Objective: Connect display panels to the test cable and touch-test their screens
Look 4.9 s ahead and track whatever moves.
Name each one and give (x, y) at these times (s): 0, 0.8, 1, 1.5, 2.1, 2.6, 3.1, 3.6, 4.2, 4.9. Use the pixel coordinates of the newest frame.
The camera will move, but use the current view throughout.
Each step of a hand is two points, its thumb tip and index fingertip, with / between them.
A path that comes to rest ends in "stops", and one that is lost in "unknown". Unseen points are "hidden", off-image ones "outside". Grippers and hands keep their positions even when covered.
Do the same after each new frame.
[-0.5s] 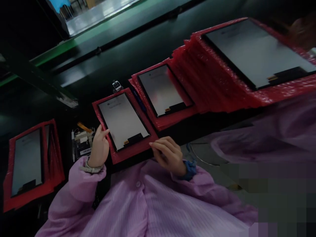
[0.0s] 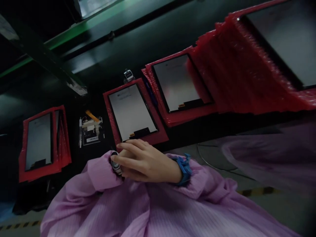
blue pen: (151, 93) (151, 93) (145, 96) (147, 100) (170, 106) (151, 142) (200, 122) (139, 125) (138, 121) (139, 119)
blue pen cap: hidden hidden hidden hidden hidden (144, 150) (143, 162) (130, 120) stops
left hand: (146, 154)/(143, 142) (143, 149)/(145, 145) (142, 154)/(143, 146) (148, 155)/(144, 146) (149, 163)/(145, 155) (154, 156)/(145, 146) (145, 160)/(138, 169) (128, 124)/(128, 124) (128, 123)/(129, 121) (128, 122)/(129, 121)
right hand: (123, 172)/(115, 157) (151, 106)/(149, 103) (151, 110)/(150, 102) (156, 110)/(155, 96) (156, 116)/(156, 111) (146, 146)/(149, 142) (204, 120)/(200, 135) (138, 124)/(143, 128) (137, 123)/(140, 127) (136, 124)/(145, 131)

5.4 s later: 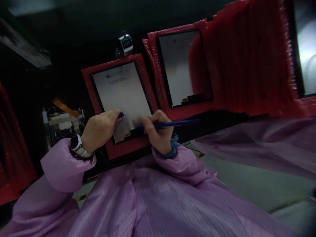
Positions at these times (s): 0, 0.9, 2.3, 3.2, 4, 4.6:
blue pen: (168, 124) (226, 75) (177, 130) (162, 151) (146, 71) (150, 84)
blue pen cap: (120, 115) (116, 112) (131, 137) (131, 156) hidden hidden
left hand: (121, 118)/(119, 115) (119, 116)/(115, 112) (133, 143)/(129, 136) (133, 161)/(132, 150) (70, 138)/(66, 125) (82, 122)/(80, 120)
right hand: (144, 117)/(149, 126) (194, 73)/(204, 85) (151, 126)/(152, 136) (133, 156)/(117, 150) (141, 69)/(145, 73) (125, 92)/(125, 98)

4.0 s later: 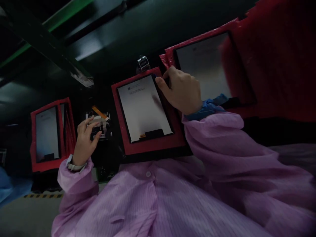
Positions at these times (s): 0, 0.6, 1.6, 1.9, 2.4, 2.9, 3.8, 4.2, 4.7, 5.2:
blue pen: (160, 80) (161, 91) stops
orange and black ribbon test cable: (106, 118) (107, 117) (109, 120) (109, 119) (110, 118) (108, 116) (113, 109) (115, 116) (121, 108) (125, 105)
left hand: (100, 131)/(99, 122) (109, 121)/(108, 119) (112, 117)/(111, 119) (113, 117)/(111, 119) (113, 116)/(112, 117) (111, 112)/(109, 113) (137, 138)/(139, 137) (139, 140)/(145, 138) (138, 139)/(143, 139) (138, 139)/(144, 136)
right hand: (156, 79)/(162, 82) (140, 99)/(142, 104) (124, 156)/(116, 153) (122, 158)/(117, 155) (122, 152)/(114, 149) (125, 147)/(124, 145) (138, 125)/(129, 119) (145, 124)/(136, 127) (140, 125)/(142, 125) (143, 124)/(144, 121)

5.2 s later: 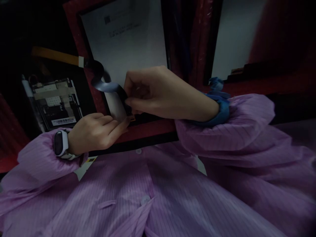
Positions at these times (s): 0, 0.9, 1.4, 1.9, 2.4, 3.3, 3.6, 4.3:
orange and black ribbon test cable: (93, 65) (96, 72) (97, 73) (97, 74) (95, 74) (80, 77) (81, 81) (74, 85)
left hand: (122, 127)/(130, 122) (119, 128)/(128, 127) (119, 128)/(127, 128) (119, 126)/(128, 127) (119, 125)/(133, 124) (122, 126)/(132, 123) (113, 112)/(121, 100) (113, 109)/(113, 101)
right hand: (130, 103)/(133, 100) (132, 108)/(136, 105) (133, 107)/(138, 106) (136, 106)/(139, 107) (134, 107)/(136, 109) (132, 102)/(127, 92) (131, 97)/(128, 93) (132, 112)/(121, 108)

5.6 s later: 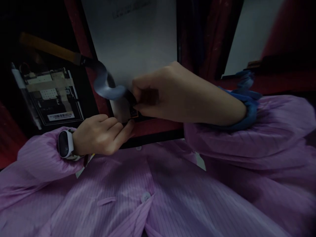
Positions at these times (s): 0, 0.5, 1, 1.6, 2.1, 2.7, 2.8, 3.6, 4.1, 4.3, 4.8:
orange and black ribbon test cable: (93, 64) (94, 67) (95, 69) (94, 68) (94, 68) (95, 68) (94, 68) (98, 67) (87, 68) stops
left hand: (129, 129)/(132, 126) (127, 130)/(132, 125) (126, 127)/(131, 123) (122, 124)/(132, 122) (119, 124)/(135, 120) (116, 122)/(135, 118) (118, 123)/(134, 116) (119, 122)/(132, 117) (130, 137)/(132, 135) (117, 139)/(126, 135) (84, 120)/(71, 103)
right hand: (140, 105)/(144, 108) (140, 105)/(144, 110) (141, 105)/(144, 110) (140, 106)/(141, 111) (140, 106)/(145, 110) (138, 107)/(143, 110) (140, 106)/(143, 111) (144, 88)/(135, 75) (153, 66)/(147, 56) (149, 64)/(141, 58) (145, 73)/(135, 70)

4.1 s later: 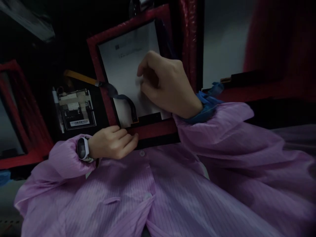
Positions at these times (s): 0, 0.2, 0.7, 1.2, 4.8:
black-framed display panel: (133, 74) (133, 74) (133, 74) (133, 74) (104, 100)
left hand: (133, 138)/(136, 136) (123, 139)/(130, 135) (98, 125)/(89, 112) (92, 125)/(86, 112) (66, 119)/(77, 112)
right hand: (147, 86)/(142, 80) (146, 84)/(139, 81) (143, 90)/(135, 88) (161, 104)/(152, 100) (103, 131)/(84, 109)

